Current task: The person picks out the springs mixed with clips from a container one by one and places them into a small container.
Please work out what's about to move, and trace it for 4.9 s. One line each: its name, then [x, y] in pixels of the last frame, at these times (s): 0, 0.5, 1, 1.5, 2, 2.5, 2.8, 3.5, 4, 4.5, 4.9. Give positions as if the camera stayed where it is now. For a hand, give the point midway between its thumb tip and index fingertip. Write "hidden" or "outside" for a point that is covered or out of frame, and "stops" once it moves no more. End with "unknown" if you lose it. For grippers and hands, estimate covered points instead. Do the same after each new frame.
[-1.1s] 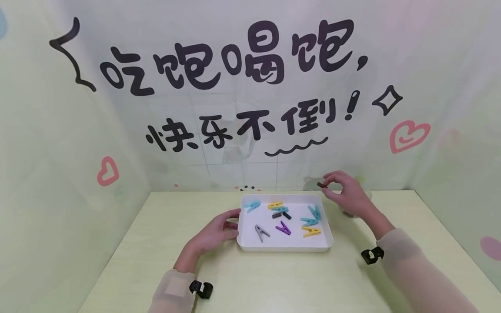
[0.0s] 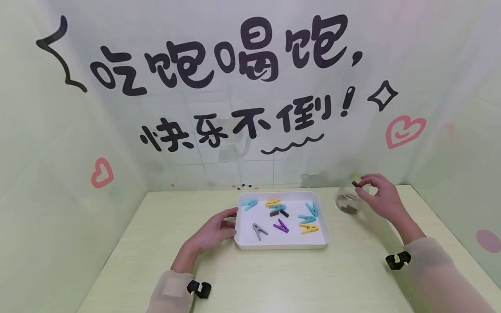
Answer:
right hand: [350, 188] [352, 183] [347, 179] [329, 180] [306, 188] [290, 201] [285, 207] [278, 213] [278, 216] [279, 217] [283, 217]

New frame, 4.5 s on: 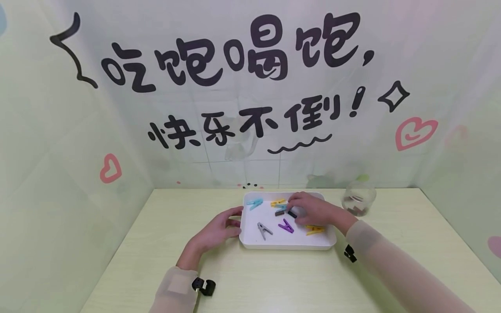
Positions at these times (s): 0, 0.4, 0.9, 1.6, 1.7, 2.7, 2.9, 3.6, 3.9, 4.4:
small dark spring: [292, 214] [296, 215] [298, 216] [299, 206] [302, 204] [335, 186] [344, 185] [364, 186] hidden hidden
right hand: [284, 217] [289, 217] [292, 218] [293, 208] [294, 205] [328, 187] [337, 186] [356, 189] [357, 186] [354, 180]

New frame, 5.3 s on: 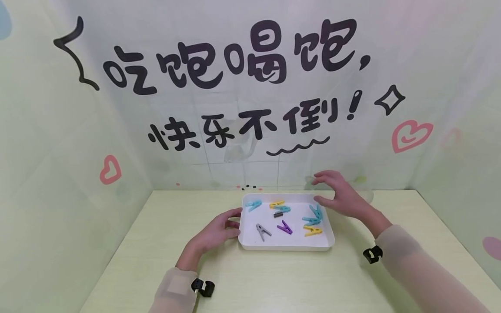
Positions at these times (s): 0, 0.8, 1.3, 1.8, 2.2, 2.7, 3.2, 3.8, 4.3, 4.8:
small dark spring: [278, 215] [278, 215] [278, 215] [278, 215] [275, 218] [278, 212] [287, 204] [298, 199] [309, 196] [331, 189]
right hand: [306, 192] [280, 207] [273, 216] [272, 217] [270, 221] [274, 215] [281, 208] [292, 203] [303, 199] [325, 192]

